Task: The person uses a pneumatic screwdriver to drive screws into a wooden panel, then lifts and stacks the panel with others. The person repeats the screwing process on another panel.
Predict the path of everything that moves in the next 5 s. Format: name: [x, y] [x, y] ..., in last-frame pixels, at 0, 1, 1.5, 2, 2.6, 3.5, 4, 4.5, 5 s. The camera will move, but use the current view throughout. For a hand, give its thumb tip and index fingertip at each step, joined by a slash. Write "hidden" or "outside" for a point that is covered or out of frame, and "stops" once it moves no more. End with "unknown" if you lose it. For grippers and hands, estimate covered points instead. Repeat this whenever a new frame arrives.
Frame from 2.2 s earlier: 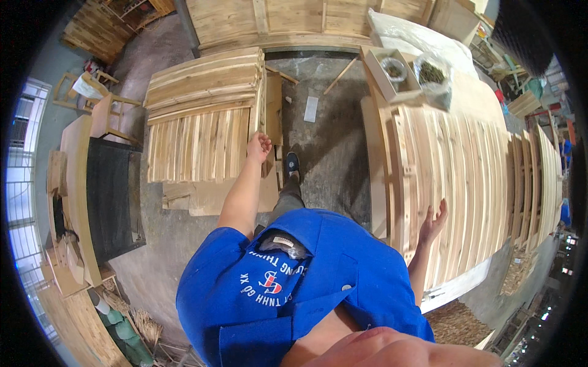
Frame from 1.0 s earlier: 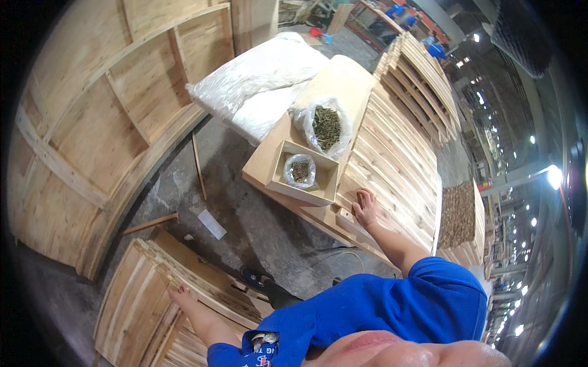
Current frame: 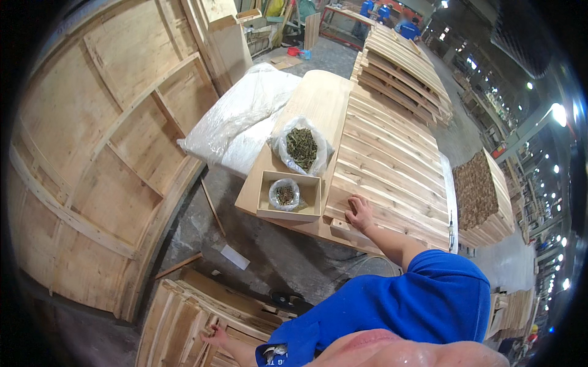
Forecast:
long wooden rail with holes: hidden [209, 174] [395, 141] [403, 165] [372, 161] stops
long wooden rail with holes: hidden [211, 171] [415, 150] [418, 170] [431, 187] stops
left hand: [194, 330]/[195, 329] [280, 259]/[262, 252] [406, 211]/[401, 199] [416, 210]/[406, 206] [373, 206]/[367, 195] [373, 217]/[368, 204] [374, 218]/[369, 205] [375, 215]/[369, 200] [373, 213]/[366, 196]
right hand: [347, 211]/[350, 198] [364, 206]/[360, 203] [416, 204]/[409, 202] [411, 201]/[406, 199] [425, 213]/[429, 208] [422, 225]/[428, 214] stops

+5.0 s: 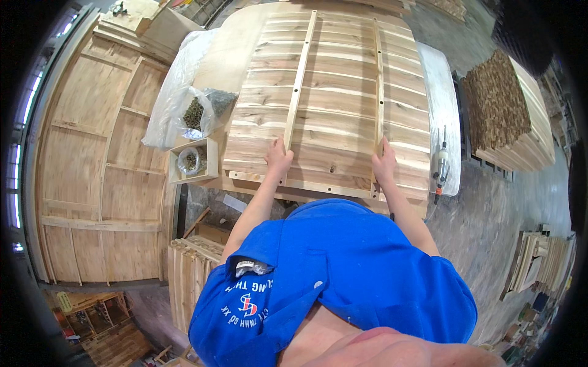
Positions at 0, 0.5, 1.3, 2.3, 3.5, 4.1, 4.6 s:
left hand: [291, 151]/[280, 133] [291, 152]/[283, 135] [291, 152]/[286, 135] [214, 123]/[214, 118] [191, 108]/[191, 105] [190, 107]/[192, 101] [184, 104]/[185, 95]
right hand: [374, 153]/[385, 136] [375, 153]/[385, 136] [375, 154]/[385, 136] [378, 149]/[386, 140] [388, 149]/[393, 143] [427, 202]/[427, 198] [439, 208]/[431, 203]

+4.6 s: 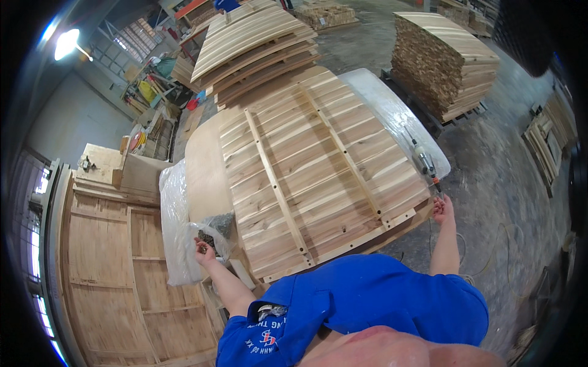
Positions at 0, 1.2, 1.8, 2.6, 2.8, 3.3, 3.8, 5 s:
silver pneumatic screwdriver: [425, 163] [436, 133] [426, 130] [429, 132] [422, 143] [392, 179] [353, 188] [321, 223]
handful of brass screws: [203, 248] [308, 211] [314, 199] [346, 183] [340, 194] [331, 216] [249, 282] hidden
left hand: [195, 240]/[191, 232] [302, 195]/[305, 190] [308, 183]/[311, 180] [340, 165]/[346, 166] [332, 172]/[338, 172] [311, 194]/[320, 193] [242, 273]/[244, 276] [214, 276]/[219, 278]
right hand: [445, 192]/[437, 194] [446, 116]/[445, 118] [415, 138]/[415, 125] [416, 146]/[398, 127] [409, 160]/[388, 138] [382, 201]/[359, 170] [390, 209]/[329, 169] [341, 232]/[315, 192]

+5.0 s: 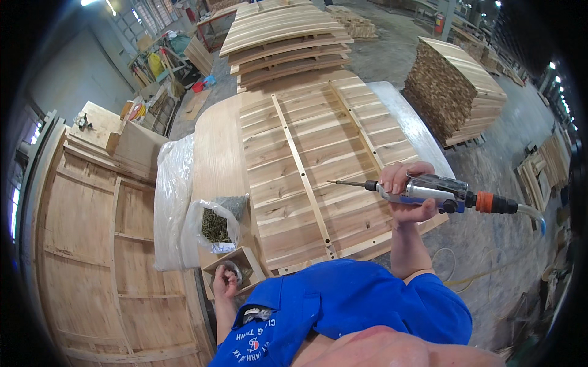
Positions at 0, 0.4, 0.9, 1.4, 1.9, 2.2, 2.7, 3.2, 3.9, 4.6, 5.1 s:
silver pneumatic screwdriver: [430, 192] [434, 193] [447, 200] [471, 189] [488, 184] [487, 183] [469, 176] [429, 175] [427, 182] [426, 180] [422, 193]
left hand: [218, 263]/[223, 266] [233, 272]/[228, 272] [231, 272]/[228, 274] [237, 252]/[235, 251] [378, 181]/[378, 176] [388, 177]/[388, 173] [393, 186]/[395, 182] [400, 220]/[402, 210] [390, 181]/[375, 172] stops
right hand: [436, 204]/[411, 169] [436, 205]/[413, 170] [449, 210]/[429, 176] [469, 201]/[450, 169] [487, 201]/[470, 165] [487, 197]/[470, 165] [460, 186]/[444, 160] [415, 185]/[413, 176] [412, 193]/[409, 183] [412, 189]/[411, 182] [407, 198]/[408, 188]

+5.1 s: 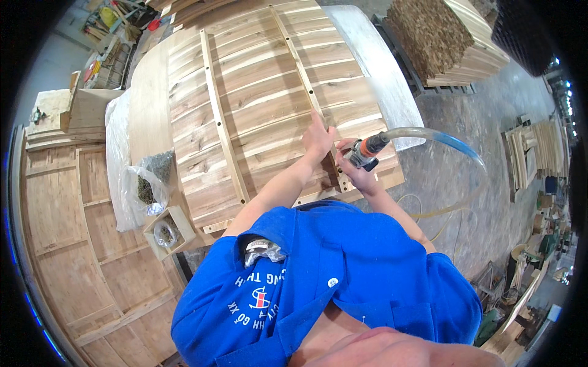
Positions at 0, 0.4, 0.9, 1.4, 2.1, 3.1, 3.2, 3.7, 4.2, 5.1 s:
silver pneumatic screwdriver: [361, 154] [359, 156] [363, 154] [341, 188] [201, 242] [197, 242] [203, 237] [205, 239] [205, 260] [222, 224]
handful of brass screws: hidden hidden [291, 164] [263, 177] [210, 221] hidden hidden hidden hidden hidden
left hand: [332, 127]/[311, 110] [332, 125]/[313, 109] [291, 152]/[295, 148] [260, 160]/[261, 157] [199, 207]/[206, 208] [172, 231]/[171, 232] [172, 231]/[171, 232] [170, 232]/[168, 230] [202, 196]/[205, 190] [224, 197]/[230, 190]
right hand: [338, 158]/[341, 145] [337, 161]/[340, 149] [339, 163]/[341, 147] [312, 202]/[299, 163] [205, 251]/[178, 216] [188, 253]/[181, 211] [191, 247]/[186, 206] [191, 248]/[185, 207] [196, 264]/[182, 228] [198, 232]/[194, 204]

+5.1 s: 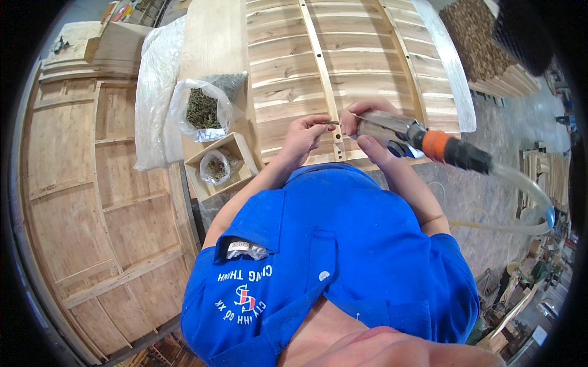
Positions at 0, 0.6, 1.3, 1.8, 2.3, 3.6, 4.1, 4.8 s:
silver pneumatic screwdriver: [400, 131] [371, 109] [355, 123] [358, 120] [352, 126] [412, 132] [434, 138] [432, 115]
handful of brass screws: hidden hidden hidden hidden hidden [302, 125] [295, 133] [280, 145]
left hand: [324, 127]/[330, 122] [334, 143]/[341, 137] [339, 99]/[322, 77] [338, 100]/[321, 78] [339, 101]/[321, 79] [300, 108]/[306, 105] [297, 112]/[302, 112] [285, 126]/[293, 129]
right hand: [355, 139]/[354, 106] [338, 121]/[341, 106] [330, 132]/[332, 117] [333, 129]/[336, 115] [331, 134]/[330, 121] [383, 145]/[371, 96] [405, 148]/[388, 100] [414, 129]/[394, 81]

